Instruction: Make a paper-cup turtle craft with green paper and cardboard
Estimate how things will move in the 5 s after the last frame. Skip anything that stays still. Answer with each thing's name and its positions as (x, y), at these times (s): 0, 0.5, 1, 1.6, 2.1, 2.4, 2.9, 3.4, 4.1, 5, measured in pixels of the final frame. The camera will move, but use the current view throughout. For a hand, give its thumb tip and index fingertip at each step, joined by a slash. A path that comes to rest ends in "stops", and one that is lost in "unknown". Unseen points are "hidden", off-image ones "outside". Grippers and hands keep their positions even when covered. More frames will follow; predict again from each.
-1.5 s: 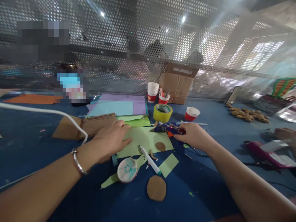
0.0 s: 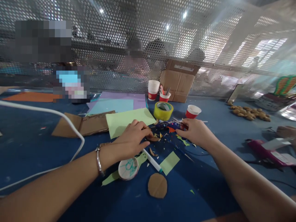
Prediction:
small metal thread snips: (179, 122) (179, 122) (168, 124) (158, 135) (159, 137) stops
small cardboard scrap: (150, 137) (150, 137) (150, 130) (154, 134) (155, 137) (156, 135) (153, 134) (154, 133) (154, 136) (154, 137)
left hand: (151, 142)/(153, 139) (149, 139)/(147, 136) (151, 131)/(149, 131) (157, 134)/(150, 136) (158, 137)/(151, 139) (159, 135)/(154, 138) (155, 133)/(150, 137) (158, 134)/(155, 139) (160, 137)/(156, 143) (160, 141)/(157, 144)
right hand: (177, 130)/(185, 131) (177, 129)/(185, 131) (168, 127)/(178, 136) (160, 137)/(162, 148) (160, 138)/(172, 150) (162, 136)/(172, 149) (160, 137)/(166, 151) (160, 137)/(165, 149) (158, 139)/(167, 152) (160, 138)/(163, 153)

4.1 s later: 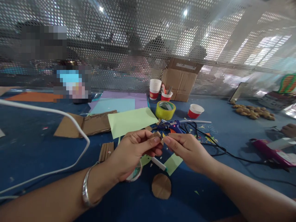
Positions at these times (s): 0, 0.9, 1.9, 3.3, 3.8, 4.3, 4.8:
small metal thread snips: (163, 138) (163, 138) (165, 131) (161, 136) (163, 137) (164, 135) (162, 138)
right hand: (163, 139)/(172, 153) (165, 138)/(167, 154) (166, 132)/(172, 149) (163, 139)/(173, 152) (165, 138)/(174, 153) (166, 136)/(172, 152) (164, 139)/(174, 153)

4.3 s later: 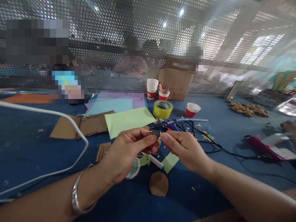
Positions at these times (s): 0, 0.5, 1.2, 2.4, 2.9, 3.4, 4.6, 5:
small metal thread snips: (159, 134) (158, 137) (165, 130) (166, 137) (162, 141) (162, 139) (167, 141) (165, 140)
small cardboard scrap: (154, 134) (154, 137) (156, 138) (159, 143) (156, 144) (155, 143) (159, 144) (158, 143)
left hand: (160, 135)/(158, 141) (161, 139)/(160, 145) (157, 141)/(161, 142) (160, 142)/(154, 140) (157, 144)/(160, 148) (155, 144)/(158, 147) (157, 150)/(160, 154) (157, 147)/(159, 154)
right hand: (161, 134)/(168, 150) (159, 137)/(170, 151) (165, 138)/(168, 145) (165, 144)/(169, 146) (163, 148)/(162, 147) (162, 146)/(161, 145) (166, 149)/(171, 151) (163, 148)/(170, 151)

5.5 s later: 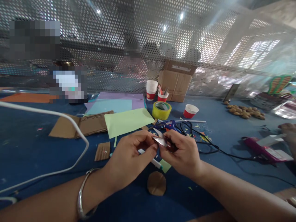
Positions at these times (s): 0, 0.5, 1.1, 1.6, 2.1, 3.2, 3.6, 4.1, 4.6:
small metal thread snips: (162, 141) (163, 139) (154, 142) (164, 147) stops
small cardboard scrap: (155, 142) (154, 142) (143, 134) (150, 144) (150, 146) (154, 146) (157, 144) (154, 145) (155, 145)
left hand: (157, 145)/(158, 150) (158, 140)/(154, 138) (143, 137)/(140, 130) (150, 145)/(145, 139) (149, 145)/(148, 141) (155, 146)/(148, 140) (160, 145)/(156, 148) (156, 149)/(155, 152) (154, 149)/(153, 156)
right hand: (163, 145)/(164, 147) (162, 144)/(164, 146) (158, 148)/(159, 143) (154, 151)/(154, 149) (155, 149)/(153, 152) (159, 152)/(159, 156) (163, 147)/(165, 157) (160, 148)/(160, 155) (158, 146)/(157, 151)

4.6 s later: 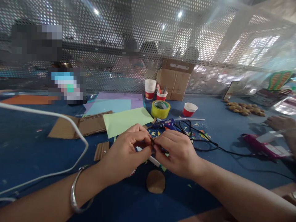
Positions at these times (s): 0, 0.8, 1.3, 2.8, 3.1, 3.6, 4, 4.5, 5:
small metal thread snips: (161, 145) (161, 145) (161, 145) (161, 145) (161, 145) (161, 145) (161, 145) (151, 144) (157, 128)
small cardboard scrap: (152, 144) (151, 142) (152, 143) (155, 142) (154, 142) (143, 133) (154, 139) (143, 129) (143, 129)
left hand: (151, 148)/(151, 154) (151, 143)/(149, 150) (154, 143)/(148, 140) (157, 147)/(154, 147) (154, 143)/(155, 146) (142, 134)/(140, 138) (156, 140)/(153, 141) (145, 129)/(140, 128) (146, 127)/(143, 127)
right hand: (156, 145)/(155, 150) (155, 147)/(155, 151) (157, 147)/(155, 151) (159, 146)/(162, 155) (159, 145)/(160, 152) (163, 140)/(166, 148) (158, 141)/(159, 149) (159, 149)/(160, 148) (163, 136)/(165, 134)

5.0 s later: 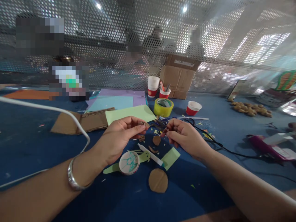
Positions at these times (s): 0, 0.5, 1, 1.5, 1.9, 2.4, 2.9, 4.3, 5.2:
small metal thread snips: (161, 126) (158, 132) (157, 134) (158, 135) (157, 136) (159, 134) (160, 135) (160, 135) (158, 138)
small cardboard scrap: (146, 126) (153, 131) (153, 134) (154, 135) (154, 137) (156, 136) (155, 137) (155, 138) (154, 140)
left hand: (150, 125)/(147, 124) (157, 130)/(152, 134) (160, 135)/(154, 139) (161, 136)/(156, 141) (160, 137)/(158, 142) (160, 136)/(156, 142) (160, 139)/(158, 142) (160, 137)/(155, 144) (162, 141)/(159, 143)
right hand: (167, 134)/(169, 133) (157, 135)/(157, 134) (157, 138)/(159, 138) (158, 138)/(163, 141) (158, 140)/(163, 144) (160, 136)/(165, 144) (160, 139)/(165, 143) (160, 141)/(165, 145) (159, 143)/(165, 146)

